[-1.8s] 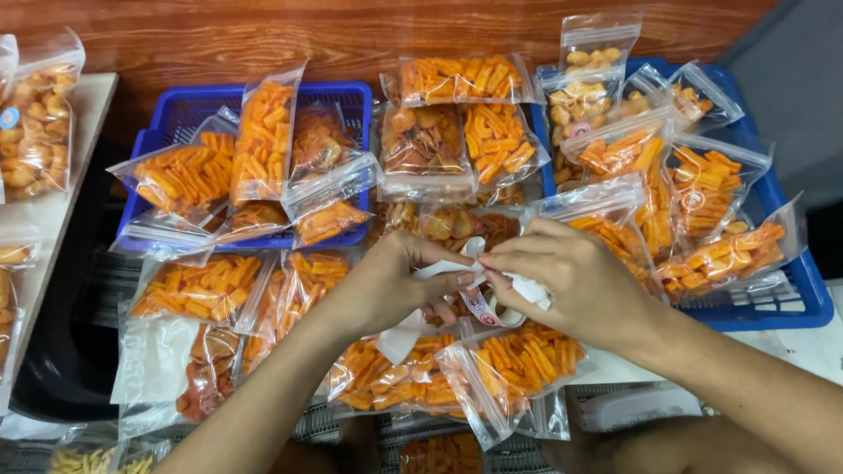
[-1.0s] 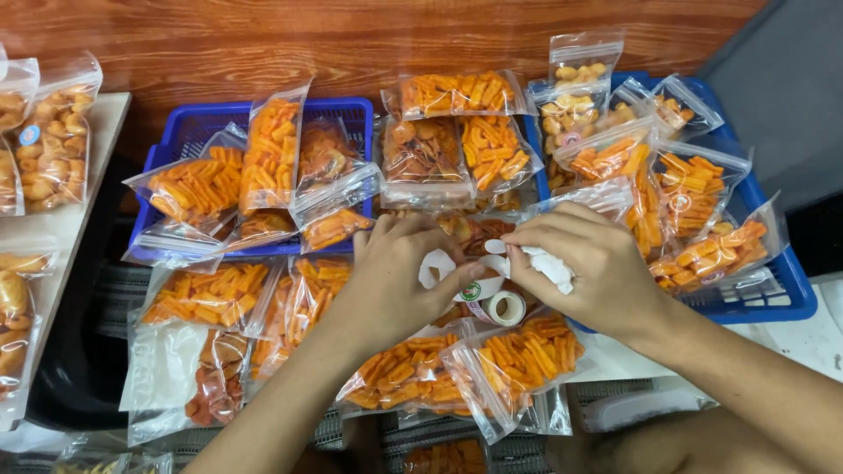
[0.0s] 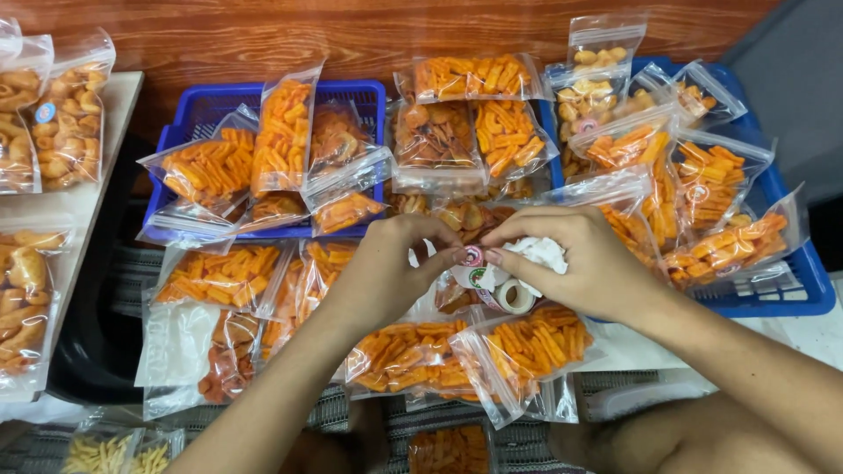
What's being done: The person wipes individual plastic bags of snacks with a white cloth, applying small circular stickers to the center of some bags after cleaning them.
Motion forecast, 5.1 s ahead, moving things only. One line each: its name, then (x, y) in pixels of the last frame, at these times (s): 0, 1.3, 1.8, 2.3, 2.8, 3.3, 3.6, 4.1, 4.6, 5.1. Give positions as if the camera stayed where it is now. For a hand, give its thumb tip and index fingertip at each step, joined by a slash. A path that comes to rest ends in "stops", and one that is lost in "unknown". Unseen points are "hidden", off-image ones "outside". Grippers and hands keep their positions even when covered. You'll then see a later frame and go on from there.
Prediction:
white cloth: (537, 255) (585, 260) (593, 244) (528, 248) (520, 234) (500, 223) (494, 213) (476, 232) (500, 222) (490, 207)
round pink sticker: (472, 255) (523, 259) (552, 217) (521, 197) (524, 193) (499, 182) (497, 171) (486, 199) (510, 186) (535, 188)
sticker roll with loose backing strip: (501, 288) (522, 308) stops
clear zip bag of orange snack sticks: (527, 348) (533, 342) (507, 297) (506, 313) (478, 286) (478, 277) (483, 272) (460, 249) (463, 245) (441, 235)
left hand: (467, 256)/(464, 262) (534, 405)/(477, 305) (489, 351)/(489, 244) (465, 264)/(472, 185) (457, 211)/(462, 147) (478, 207)/(465, 149) (475, 208)/(481, 184) (442, 163)/(470, 145) (493, 263)/(479, 183) (464, 243)/(450, 182)
right hand: (490, 256)/(482, 248) (537, 261)/(533, 260) (570, 212)/(568, 215) (535, 200)/(528, 198) (533, 195)/(526, 194) (514, 182)/(506, 184) (516, 171)/(511, 171) (497, 198)/(489, 201) (534, 187)/(520, 187) (553, 183)/(544, 186)

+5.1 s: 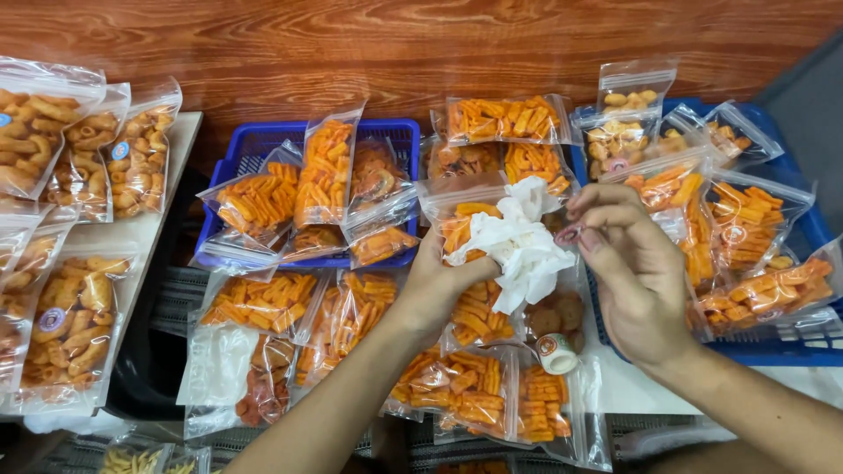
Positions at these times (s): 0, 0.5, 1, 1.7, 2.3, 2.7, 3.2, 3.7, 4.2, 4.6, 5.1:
white cloth: (522, 248) (513, 269) (522, 286) (517, 281) (531, 261) (545, 280) (538, 240) (551, 225) (565, 283) stops
round pink sticker: (569, 236) (530, 324) (537, 338) (527, 339) (567, 299) (580, 313) (554, 276) (557, 266) (541, 290) (546, 264) (506, 286)
clear zip bag of orange snack sticks: (474, 274) (482, 289) (491, 277) (506, 264) (484, 293) (494, 279) (499, 278) (501, 269) (471, 247) (477, 257) (493, 264)
left hand: (497, 282)/(482, 222) (485, 267)/(516, 218) (489, 224)/(487, 211) (463, 203)/(493, 195) (504, 225)/(520, 232) (514, 242)/(504, 227) (495, 221)/(479, 202) (477, 217)/(469, 199) (421, 193)/(502, 209) (435, 201)/(481, 197) (462, 211)/(459, 205)
right hand: (587, 231)/(578, 234) (541, 315)/(535, 324) (538, 330)/(534, 337) (533, 331)/(536, 336) (576, 290)/(566, 300) (591, 302)/(580, 308) (565, 270)/(557, 277) (567, 257)/(568, 261) (554, 287)/(545, 289) (566, 263)/(554, 260) (521, 280)/(513, 280)

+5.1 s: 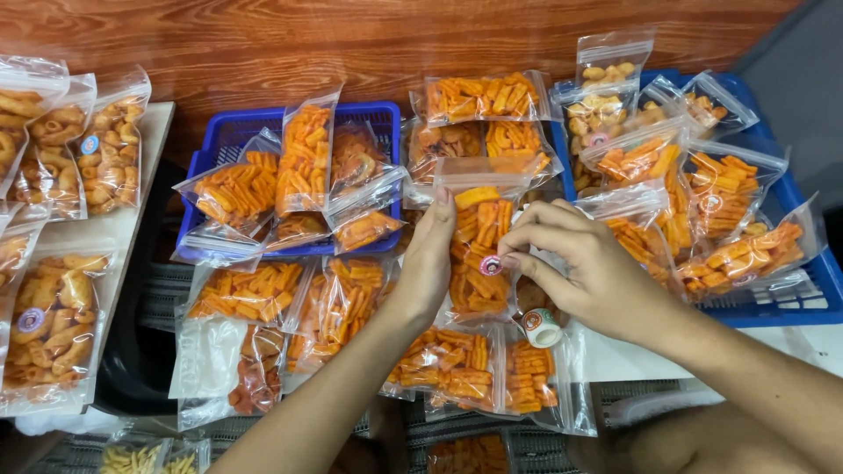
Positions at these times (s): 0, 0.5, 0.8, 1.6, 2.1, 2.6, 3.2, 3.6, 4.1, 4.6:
white cloth: (543, 261) (543, 261) (543, 261) (543, 261) (543, 261) (543, 261) (543, 261) (543, 261) (543, 261) (503, 229)
clear zip bag of orange snack sticks: (478, 245) (477, 244) (479, 243) (481, 246) (483, 245) (485, 244) (481, 244) (480, 245) (445, 220) (451, 238)
left hand: (444, 192)/(443, 188) (457, 228)/(487, 188) (478, 258)/(484, 199) (497, 255)/(493, 197) (499, 253)/(495, 200) (505, 249)/(500, 198) (498, 270)/(492, 199) (492, 234)/(479, 176) (481, 214)/(459, 196) (494, 234)/(472, 202)
right hand: (506, 259)/(498, 260) (504, 250)/(502, 253) (502, 253)/(507, 259) (508, 255)/(513, 261) (509, 256)/(514, 261) (511, 257)/(509, 258) (507, 256)/(523, 270) (508, 254)/(517, 280) (538, 233)/(536, 252) (535, 252)/(514, 239)

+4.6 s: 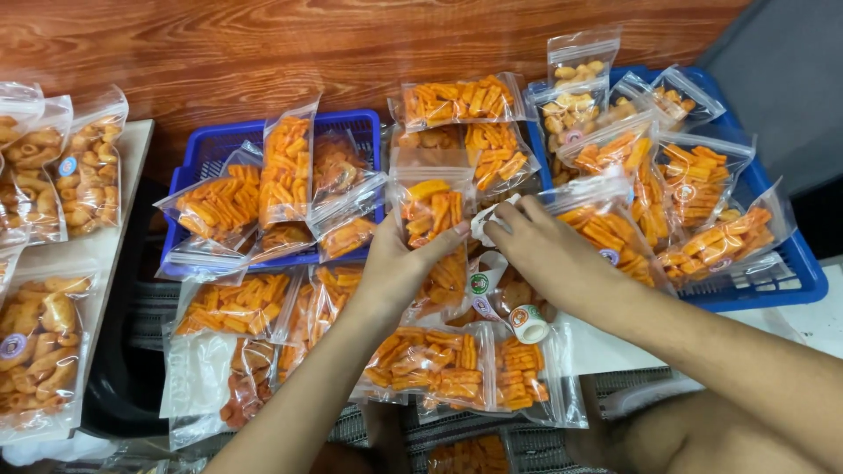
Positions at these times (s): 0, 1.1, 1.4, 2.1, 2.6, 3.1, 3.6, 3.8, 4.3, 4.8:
white cloth: (485, 226) (461, 247) (482, 226) (500, 203) (498, 221) (509, 230) (504, 238) (519, 209) (472, 237) (498, 224)
round pink sticker: hidden hidden hidden (483, 242) (482, 257) (473, 253) (467, 246) (468, 246) (464, 245) (460, 245)
clear zip bag of orange snack sticks: (433, 237) (448, 252) (463, 253) (473, 239) (470, 251) (463, 251) (456, 245) (459, 242) (443, 245) (458, 246)
left hand: (474, 231)/(452, 201) (430, 191)/(446, 202) (447, 202)/(480, 205) (429, 171)/(437, 194) (453, 162)/(450, 189) (424, 172)/(428, 201) (411, 185)/(412, 185) (419, 184)/(415, 180) (394, 181)/(407, 185) (430, 183)/(442, 194)
right hand: (519, 248)/(498, 236) (474, 274)/(451, 252) (491, 259)/(472, 240) (503, 240)/(483, 222) (496, 245)/(468, 221) (501, 244)/(459, 232) (541, 241)/(466, 209) (522, 205)/(492, 169) (513, 255)/(450, 237) (495, 251)/(470, 224)

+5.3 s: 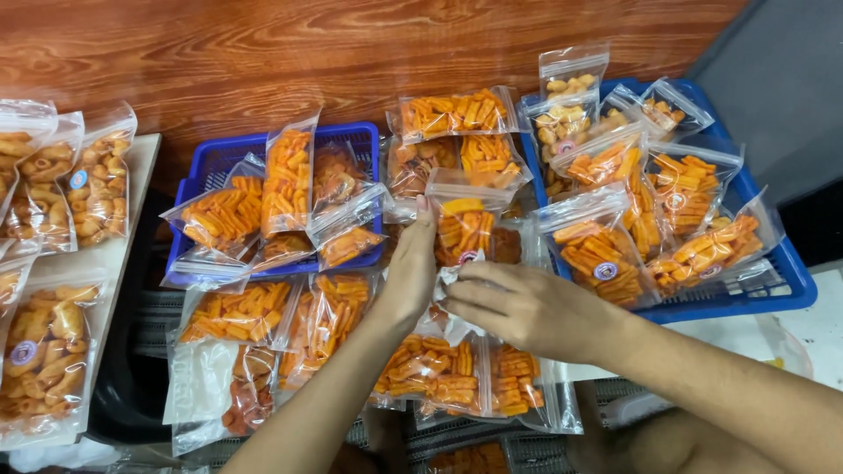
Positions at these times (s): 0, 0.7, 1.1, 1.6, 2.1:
white cloth: (456, 305) (478, 302) (481, 281) (497, 260) (472, 269)
round pink sticker: (470, 258) (466, 247) (458, 239) (447, 248) hidden
clear zip bag of orange snack sticks: (462, 246) (458, 239) (448, 234) (446, 230) (465, 225)
left hand: (436, 189)/(462, 204) (417, 192)/(421, 188) (402, 196)/(405, 187) (401, 196)/(419, 182) (454, 198)/(499, 203)
right hand: (472, 311)/(455, 304) (494, 308)/(469, 301) (492, 292)/(468, 282) (505, 271)/(483, 246) (502, 266)/(460, 261)

